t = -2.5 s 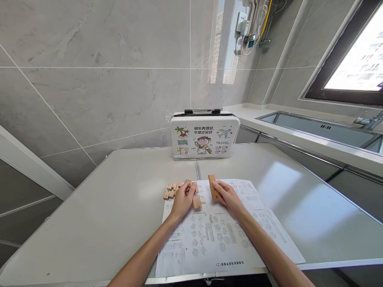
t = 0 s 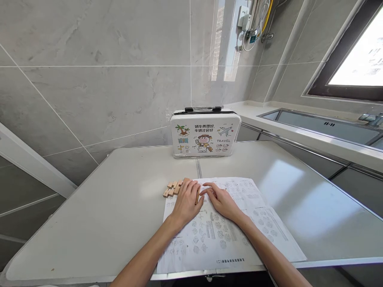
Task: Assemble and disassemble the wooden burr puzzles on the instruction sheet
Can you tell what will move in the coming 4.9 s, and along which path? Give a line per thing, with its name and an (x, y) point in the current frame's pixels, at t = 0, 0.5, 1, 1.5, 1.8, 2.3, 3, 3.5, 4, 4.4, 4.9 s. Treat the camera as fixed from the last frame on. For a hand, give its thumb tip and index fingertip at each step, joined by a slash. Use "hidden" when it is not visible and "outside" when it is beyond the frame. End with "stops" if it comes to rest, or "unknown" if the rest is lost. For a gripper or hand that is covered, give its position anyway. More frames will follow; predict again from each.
pale notched wooden block: (167, 190) (166, 189) (166, 189) (166, 189) (166, 189) (166, 189) (166, 189) (166, 189) (170, 188) (168, 186) (181, 196)
pale notched wooden block: (172, 189) (171, 188) (171, 188) (171, 188) (171, 188) (171, 188) (171, 188) (172, 187) (174, 186) (171, 186) (210, 216)
pale notched wooden block: (178, 187) (177, 186) (176, 187) (176, 187) (176, 187) (176, 187) (176, 187) (177, 186) (177, 186) (175, 186) (215, 216)
left hand: (203, 196)/(204, 189) (201, 196)/(208, 189) (205, 212)/(208, 220) (205, 213)/(209, 221) (205, 215)/(209, 221) (204, 212)/(208, 218) (205, 211)/(208, 217) (189, 190)/(193, 193) (181, 193)/(180, 179) (181, 192)/(176, 179) (225, 238)/(221, 203)
right hand: (209, 191)/(202, 186) (210, 191)/(204, 190) (210, 193)/(204, 194) (210, 193)/(205, 194) (210, 192)/(205, 194) (209, 192)/(205, 193) (210, 192)/(205, 193) (209, 192)/(204, 193) (210, 192)/(205, 194) (210, 192)/(205, 193) (227, 199)/(221, 200)

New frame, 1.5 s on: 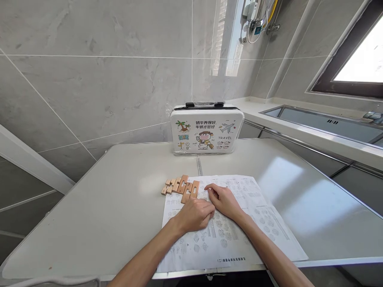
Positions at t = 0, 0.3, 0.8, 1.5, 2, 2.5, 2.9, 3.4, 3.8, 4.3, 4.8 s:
pale notched wooden block: (166, 187) (166, 187) (166, 187) (166, 187) (166, 187) (169, 186) (168, 184) (181, 194) (194, 203) (213, 216) (216, 212)
pale notched wooden block: (171, 187) (171, 187) (171, 187) (171, 187) (172, 185) (173, 184) (171, 184) (212, 215) (226, 222) stops
pale notched wooden block: (177, 185) (177, 185) (177, 185) (177, 185) (177, 184) (177, 183) (174, 184) (216, 215) (229, 223) (227, 224) (227, 220)
left hand: (206, 212)/(209, 219) (206, 213)/(209, 219) (205, 210)/(208, 217) (205, 210)/(208, 216) (189, 189)/(193, 191) (181, 191)/(179, 177) (181, 190)/(175, 177) (227, 238)/(222, 202) (242, 250)/(235, 213) (218, 240)/(217, 208) (223, 236)/(220, 204)
right hand: (210, 191)/(205, 192) (210, 191)/(205, 192) (210, 190)/(205, 191) (210, 190)/(205, 191) (210, 191)/(205, 191) (210, 191)/(205, 192) (210, 190)/(205, 191) (228, 198)/(222, 199) (240, 214)/(234, 211) (230, 229)/(229, 226) (228, 231)/(228, 222)

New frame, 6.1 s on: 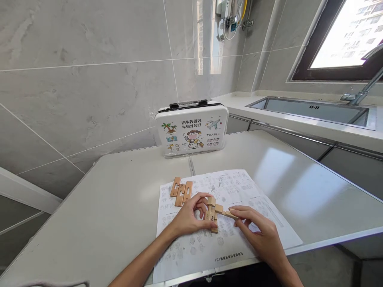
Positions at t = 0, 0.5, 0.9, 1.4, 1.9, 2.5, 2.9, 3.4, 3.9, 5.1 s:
pale notched wooden block: (211, 210) (213, 222) (216, 221) (224, 222) (229, 213) (242, 212) (240, 215) (239, 209) (230, 202) (219, 215)
pale notched wooden block: (226, 212) (224, 214) (221, 200) (223, 202) (211, 196) (218, 205) (218, 211) (207, 197) (211, 205) (215, 211)
left hand: (219, 231)/(213, 198) (213, 253)/(221, 213) (224, 246)/(221, 208) (227, 247)/(224, 208) (207, 197)/(206, 187) (216, 214)/(212, 204) (216, 212)/(218, 209) (210, 203)/(208, 185) (219, 212)/(215, 196) (224, 231)/(221, 207)
right hand: (238, 217)/(230, 215) (239, 219)/(228, 216) (232, 214)/(227, 213) (222, 219)/(223, 226) (228, 209)/(229, 219) (236, 204)/(224, 212) (235, 208)/(223, 215) (235, 206)/(228, 212) (230, 208)/(223, 204) (224, 218)/(221, 215)

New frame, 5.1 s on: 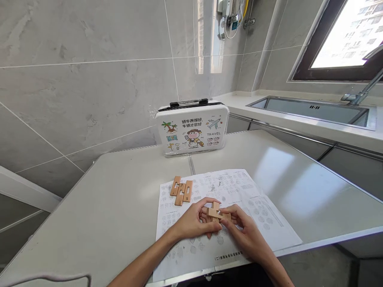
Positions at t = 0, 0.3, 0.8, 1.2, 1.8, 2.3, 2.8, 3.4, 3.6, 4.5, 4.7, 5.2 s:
pale notched wooden block: (219, 214) (217, 215) (217, 213) (208, 199) (203, 194) (202, 192) (202, 191) (204, 190) (205, 190) (212, 191) (213, 186) (227, 170)
pale notched wooden block: (215, 223) (215, 223) (215, 223) (215, 223) (214, 221) (220, 212) (210, 189) (209, 184) (210, 184) (213, 189) (214, 185) (227, 169)
pale notched wooden block: (215, 210) (215, 209) (217, 214) (208, 203) (203, 198) (202, 197) (204, 196) (206, 193) (207, 192) (212, 190) (214, 187) (228, 170)
left hand: (224, 230)/(221, 206) (225, 232)/(222, 206) (225, 246)/(223, 207) (218, 218)/(213, 194) (213, 205)/(207, 188) (212, 205)/(205, 187) (214, 208)/(204, 186) (214, 206)/(207, 186) (213, 205)/(208, 186) (223, 209)/(218, 184) (220, 206)/(212, 175) (192, 196)/(187, 175)
right hand: (224, 217)/(221, 215) (223, 216)/(222, 212) (223, 215)/(223, 213) (223, 212)/(222, 208) (214, 218)/(212, 207) (219, 204)/(216, 204) (213, 189)/(216, 196) (209, 193)/(212, 201) (209, 195)/(211, 202) (218, 188)/(224, 202) (219, 183)/(225, 197) (233, 170)/(240, 178)

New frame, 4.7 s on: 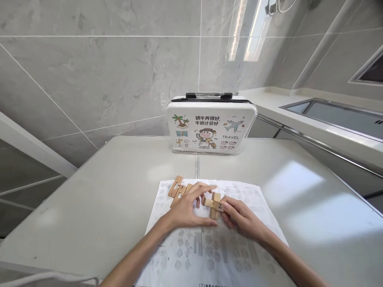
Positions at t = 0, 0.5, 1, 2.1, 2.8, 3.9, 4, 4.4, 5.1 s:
flat brown wooden piece with closed slot: (188, 189) (187, 194) (188, 196) (195, 203) (207, 190) (212, 188) (212, 188) (204, 198) (207, 194)
flat brown notched wooden piece: (178, 196) (179, 192) (180, 197) (185, 204) (188, 198) (201, 198) (200, 198) (200, 201) (202, 198)
flat brown notched wooden piece: (175, 187) hidden hidden (183, 189) (184, 187) (180, 192) stops
pale notched wooden block: (214, 205) (236, 184) (239, 186) stops
pale notched wooden block: (215, 206) (237, 184) (239, 186) stops
pale notched wooden block: (215, 206) (237, 185) stops
left hand: (217, 227)/(216, 188) (189, 201)/(189, 177) (193, 208)/(193, 183) (184, 190)/(176, 202) (195, 205)/(186, 198) (198, 194)/(197, 204) (197, 193)/(197, 204) (199, 196)/(199, 205) (198, 196)/(193, 208)
right hand: (222, 200)/(226, 217) (243, 185)/(250, 195) (244, 185)/(254, 196) (194, 214)/(192, 189) (206, 199)/(208, 182) (220, 196)/(208, 180) (219, 197)/(208, 180) (210, 214)/(200, 189) (211, 211)/(202, 187)

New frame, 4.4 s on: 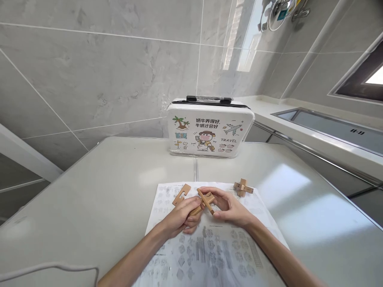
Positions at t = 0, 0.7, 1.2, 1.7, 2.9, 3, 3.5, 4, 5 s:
flat brown wooden piece with closed slot: (206, 202) (209, 198) (205, 201) (205, 203) (206, 203) (206, 203) (178, 175) (193, 185) (183, 179)
flat brown notched wooden piece: (202, 204) (204, 201) (207, 201) (208, 201) (209, 201) (209, 199) (179, 169) (195, 180) (183, 174)
flat brown notched wooden piece: (182, 195) (182, 195) (182, 195) (182, 195) (182, 195) (182, 195) (182, 195) (194, 208) (208, 188)
left hand: (202, 199)/(201, 208) (202, 199)/(196, 212) (203, 199)/(197, 210) (204, 201)/(193, 212) (205, 204)/(196, 213) (204, 201)/(197, 211) (180, 177)/(183, 184) (194, 188)/(198, 192) (187, 183)/(192, 186)
right hand: (214, 217)/(202, 191) (215, 214)/(204, 190) (212, 218)/(202, 192) (212, 221)/(202, 193) (215, 223)/(202, 193) (215, 222)/(203, 190) (208, 212)/(203, 188) (203, 209)/(197, 198) (213, 192)/(210, 191)

